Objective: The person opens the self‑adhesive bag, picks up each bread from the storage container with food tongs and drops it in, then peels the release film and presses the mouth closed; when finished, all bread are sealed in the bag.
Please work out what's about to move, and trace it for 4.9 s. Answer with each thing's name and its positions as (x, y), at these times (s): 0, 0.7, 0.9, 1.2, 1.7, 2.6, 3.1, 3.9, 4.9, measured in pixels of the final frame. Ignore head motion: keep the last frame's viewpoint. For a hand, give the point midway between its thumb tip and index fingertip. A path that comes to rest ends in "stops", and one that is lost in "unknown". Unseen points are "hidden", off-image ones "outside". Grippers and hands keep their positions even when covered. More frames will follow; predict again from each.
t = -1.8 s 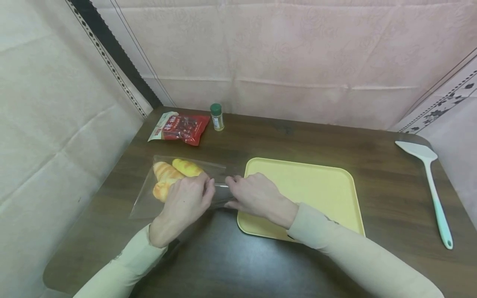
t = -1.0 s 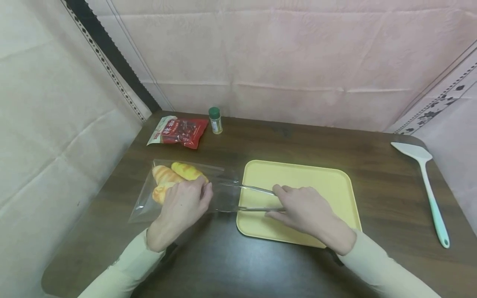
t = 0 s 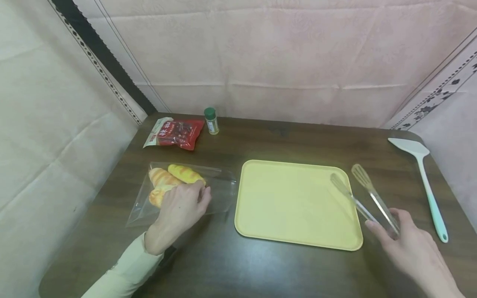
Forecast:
metal food tongs: (376, 211) (392, 207) (391, 207) (390, 208) (387, 211) stops
left hand: (202, 195) (201, 195) (200, 195) (201, 195) (200, 195) (201, 195) (202, 193) (203, 193) (211, 160)
right hand: (380, 215) (401, 207) (398, 209) (393, 217) (391, 210) (250, 216) (212, 216) (205, 211) (206, 214)

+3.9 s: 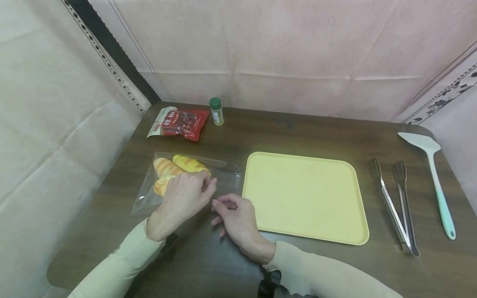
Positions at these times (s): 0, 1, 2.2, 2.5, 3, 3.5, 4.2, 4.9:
clear plastic bag of bread: (184, 182) (186, 183) (188, 182) (187, 177) (192, 170) (195, 167) (196, 184) (197, 186)
left hand: (208, 186) (217, 152) (214, 153) (202, 140) (170, 128) (151, 139) (159, 139) (161, 143)
right hand: (210, 204) (212, 207) (211, 209) (219, 204) (232, 179) (236, 165) (240, 160) (246, 155)

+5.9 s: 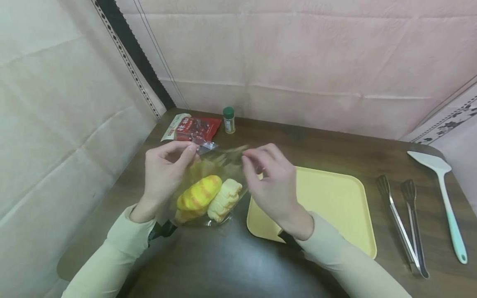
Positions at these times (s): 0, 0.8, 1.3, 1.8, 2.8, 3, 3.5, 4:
left hand: (195, 147) (205, 158) (209, 161) (212, 162) stops
right hand: (243, 156) (206, 155) (215, 158) (218, 158) (221, 159) (216, 161) (215, 157) (218, 155)

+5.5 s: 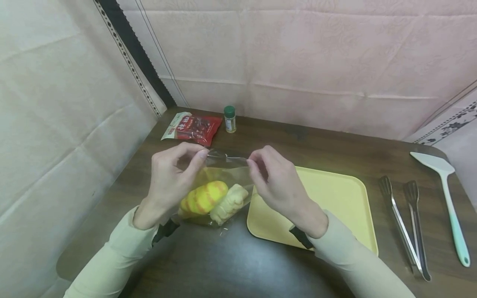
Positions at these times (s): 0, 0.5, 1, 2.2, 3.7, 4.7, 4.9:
thin clear release film strip: (237, 158) (245, 160) (258, 161) (289, 171) (312, 175) (317, 199) (320, 200)
left hand: (204, 153) (202, 152) (199, 151) (192, 148) (185, 148) stops
right hand: (250, 163) (264, 165) (280, 167) (322, 178) (352, 188) (354, 184) (338, 175)

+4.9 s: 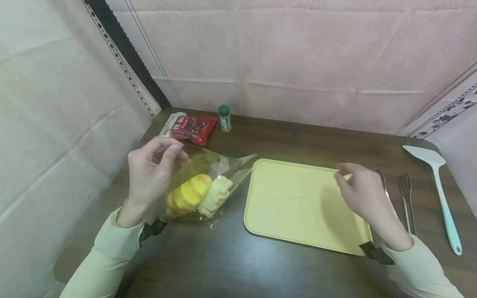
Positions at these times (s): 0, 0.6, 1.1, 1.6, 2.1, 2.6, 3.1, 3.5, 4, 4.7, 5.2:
left hand: (181, 147) (180, 149) (176, 145) (183, 149) (180, 149) (175, 150) (174, 151) (180, 151) (185, 153) (191, 161) (190, 159)
right hand: (332, 171) (245, 172) (247, 169) (250, 168) (256, 165) (257, 171) (258, 171) (265, 171) (240, 153) (191, 166) (208, 172)

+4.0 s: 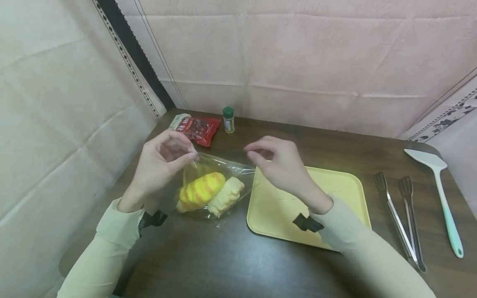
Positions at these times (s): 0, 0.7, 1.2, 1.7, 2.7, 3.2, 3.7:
clear plastic bag of bread: (213, 186) (212, 189) (212, 189) (211, 188) (210, 188) (205, 206) (207, 196)
left hand: (192, 151) (197, 159) (196, 158) (192, 157) (185, 157) (177, 169) (189, 153)
right hand: (245, 153) (197, 164) (213, 171) (231, 175) (255, 180) (253, 191) (244, 170)

